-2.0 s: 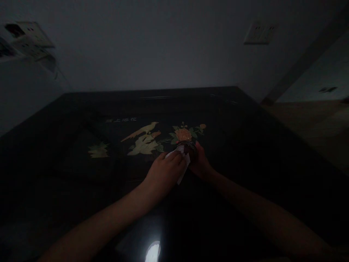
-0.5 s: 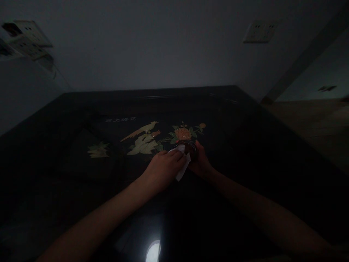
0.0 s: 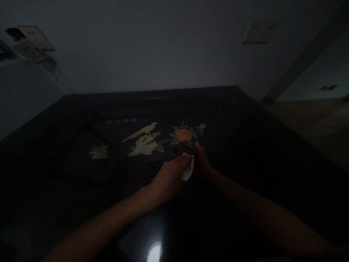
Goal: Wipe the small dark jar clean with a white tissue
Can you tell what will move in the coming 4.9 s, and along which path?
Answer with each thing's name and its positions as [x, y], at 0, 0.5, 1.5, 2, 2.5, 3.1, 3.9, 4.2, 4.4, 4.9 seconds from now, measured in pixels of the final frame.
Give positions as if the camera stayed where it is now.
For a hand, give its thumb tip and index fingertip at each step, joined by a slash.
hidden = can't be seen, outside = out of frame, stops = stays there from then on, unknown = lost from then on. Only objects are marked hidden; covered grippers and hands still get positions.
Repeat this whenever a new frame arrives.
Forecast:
white tissue: [188, 167] [186, 165] [188, 165] [188, 165] [182, 165] [188, 161] [182, 162] [181, 160] stops
left hand: [184, 173]/[194, 164] [179, 172]/[191, 164] [187, 170]/[196, 167] [184, 174]/[194, 162] [177, 168]/[187, 162] [193, 168]/[199, 161] [176, 165]/[186, 160] [177, 165]/[184, 161] [174, 163]/[182, 163] [185, 160]/[185, 163]

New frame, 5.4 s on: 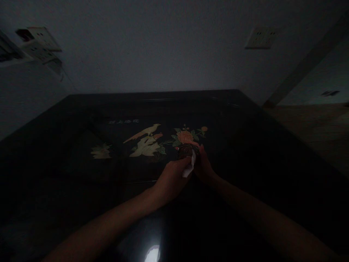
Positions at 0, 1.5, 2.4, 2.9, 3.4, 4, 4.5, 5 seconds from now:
white tissue: [190, 165] [188, 168] [186, 166] [185, 165] [190, 166] [185, 161] [183, 159] [189, 167]
left hand: [190, 168]/[194, 170] [179, 173]/[192, 166] [179, 171]/[191, 165] [179, 170]/[190, 164] [184, 173]/[200, 166] [180, 170]/[191, 162] [181, 168]/[188, 158] [186, 172]/[192, 172]

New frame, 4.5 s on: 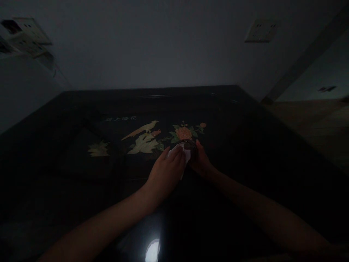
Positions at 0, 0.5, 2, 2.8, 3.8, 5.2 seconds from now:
white tissue: [182, 155] [187, 163] [186, 164] stops
left hand: [180, 164]/[186, 154] [185, 167]/[191, 168] [180, 171]/[189, 164] [178, 171]/[188, 167] [182, 171]/[194, 163] [179, 174]/[194, 165]

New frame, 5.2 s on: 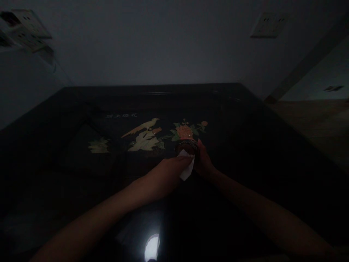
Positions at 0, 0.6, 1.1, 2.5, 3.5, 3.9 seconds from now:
left hand: [179, 173]/[194, 163] [181, 171]/[192, 161] [179, 167]/[189, 159] [179, 170]/[189, 162] [180, 174]/[193, 161] [177, 167]/[188, 157]

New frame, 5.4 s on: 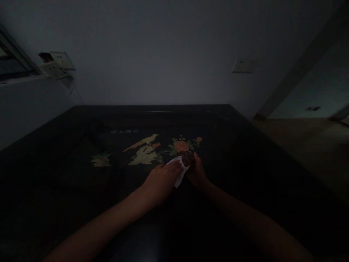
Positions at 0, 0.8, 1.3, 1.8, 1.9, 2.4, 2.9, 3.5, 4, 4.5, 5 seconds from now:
small dark jar: [186, 161] [186, 160] [188, 159] [190, 157] [190, 156] [181, 169] [169, 164] [164, 172] stops
white tissue: [179, 170] [181, 170] [174, 170] [180, 178] [178, 180] [178, 185] [178, 185] [177, 180] [177, 179] [182, 172] [184, 169]
left hand: [171, 177]/[186, 168] [173, 179]/[188, 169] [171, 173]/[179, 167] [185, 190]/[187, 171] [182, 178]/[187, 169] [178, 166]/[183, 154] [162, 158]/[170, 158] [153, 167]/[167, 164] [156, 168]/[169, 165] stops

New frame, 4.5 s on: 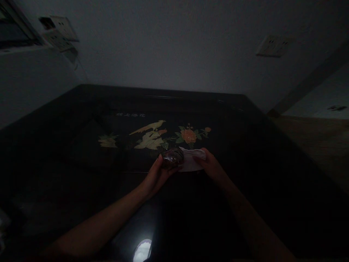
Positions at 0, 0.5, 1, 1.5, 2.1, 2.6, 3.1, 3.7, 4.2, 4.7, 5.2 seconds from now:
white tissue: [191, 160] [197, 157] [185, 164] [183, 164] [184, 161] [181, 157] [182, 159] [180, 163] [185, 159] [193, 160] [191, 159]
left hand: [162, 153]/[175, 152] [164, 153]/[176, 152] [170, 163]/[174, 152] [168, 161]/[172, 154] [173, 166]/[177, 152] [172, 162]/[174, 151] [172, 163]/[179, 156] [176, 166]/[176, 148] [172, 162]/[181, 155] [172, 160]/[182, 156] [176, 167]/[179, 153]
right hand: [192, 157]/[196, 157] [196, 160]/[195, 152] [191, 171]/[184, 156] [187, 174]/[180, 154] [176, 177]/[181, 151] [193, 169]/[180, 152] [193, 174]/[185, 154] [190, 176]/[181, 164] [192, 172]/[188, 153] [197, 161]/[189, 151] [192, 170]/[186, 154]

